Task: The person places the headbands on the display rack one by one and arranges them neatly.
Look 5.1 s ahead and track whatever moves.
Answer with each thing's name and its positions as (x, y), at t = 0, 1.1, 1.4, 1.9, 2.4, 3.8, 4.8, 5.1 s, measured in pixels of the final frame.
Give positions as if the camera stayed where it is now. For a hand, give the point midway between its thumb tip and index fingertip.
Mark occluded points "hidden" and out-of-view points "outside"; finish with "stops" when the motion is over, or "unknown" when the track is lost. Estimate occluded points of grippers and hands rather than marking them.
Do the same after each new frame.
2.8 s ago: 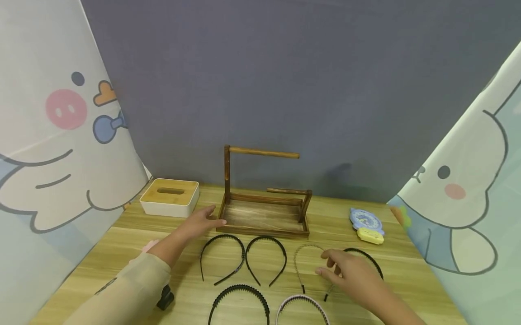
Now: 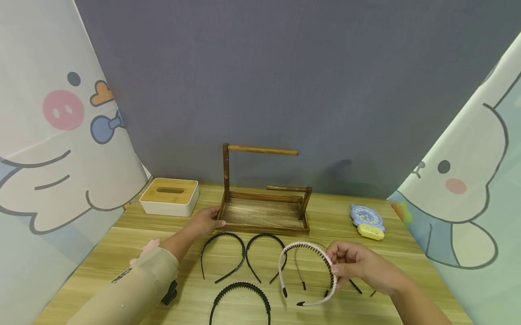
pink toothed headband: (308, 246) (326, 162) (324, 148) (311, 137) (287, 138) (236, 146) stops
right hand: (334, 273) (335, 185) (330, 167) (313, 153) (289, 152) (234, 158) (236, 160) (241, 165)

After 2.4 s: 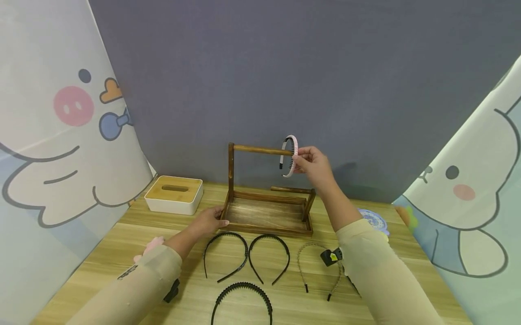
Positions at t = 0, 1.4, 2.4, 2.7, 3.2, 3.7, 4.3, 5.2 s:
pink toothed headband: (293, 139) (242, 146) stops
wide black toothed headband: (243, 285) (243, 285) (243, 285) (243, 285) (243, 285) (243, 285) (242, 285) (253, 301)
right hand: (294, 153) (239, 158) (241, 160) (246, 165) (255, 201) (256, 257) (266, 310) (260, 312)

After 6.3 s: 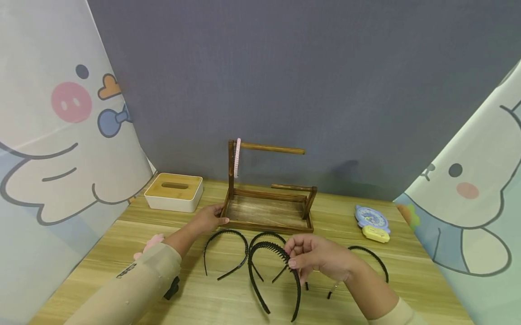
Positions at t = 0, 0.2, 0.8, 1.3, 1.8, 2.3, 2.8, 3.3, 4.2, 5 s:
wide black toothed headband: (268, 246) (277, 227) (310, 171) (329, 140) (312, 136) (291, 140) (270, 143) (261, 144) stops
right hand: (289, 267) (297, 248) (331, 190) (337, 160) (314, 158) (290, 161) (269, 164) (257, 165) (253, 164) (277, 161)

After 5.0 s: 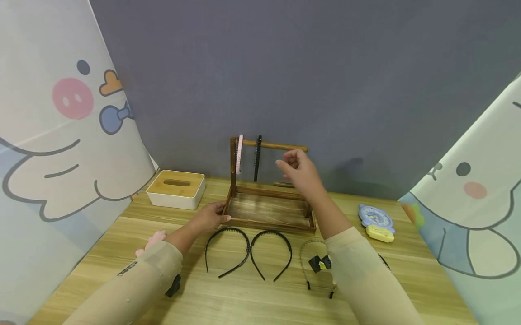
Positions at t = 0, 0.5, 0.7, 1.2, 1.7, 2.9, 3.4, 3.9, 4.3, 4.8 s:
black toothed headband: (270, 232) (270, 232) (270, 232) (270, 232) (270, 232) (274, 230) (277, 227) (281, 198) (292, 177) (316, 141)
right hand: (279, 159) (289, 177) (292, 186) (292, 210) (284, 236) (284, 240) (287, 235) (295, 223) (305, 204) (323, 166)

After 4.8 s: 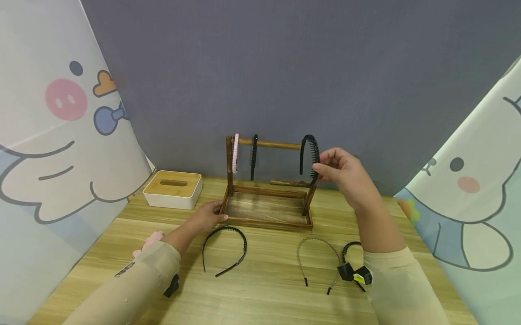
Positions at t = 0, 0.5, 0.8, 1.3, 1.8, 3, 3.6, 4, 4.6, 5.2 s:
black toothed headband: (311, 139) (314, 132) (302, 133) (279, 137) (275, 141) stops
right hand: (318, 164) (317, 151) (305, 151) (281, 156) (274, 159) (279, 158) (290, 164) (274, 189) (246, 234) (241, 246)

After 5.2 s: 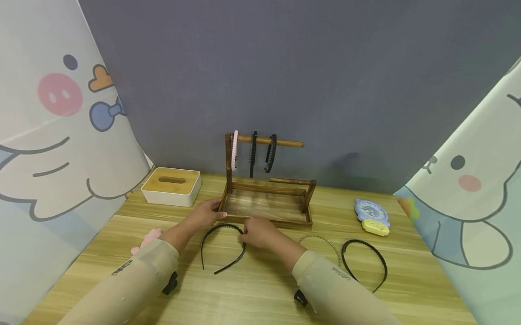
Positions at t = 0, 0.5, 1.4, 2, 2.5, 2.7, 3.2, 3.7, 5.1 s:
black headband with blue beads: (225, 225) (236, 234) (248, 224) (259, 202) (290, 160) (306, 146) (315, 139) (298, 137) (288, 141)
right hand: (240, 244) (242, 243) (256, 233) (274, 224) (303, 194) (313, 179) (315, 162) (297, 159) (289, 160)

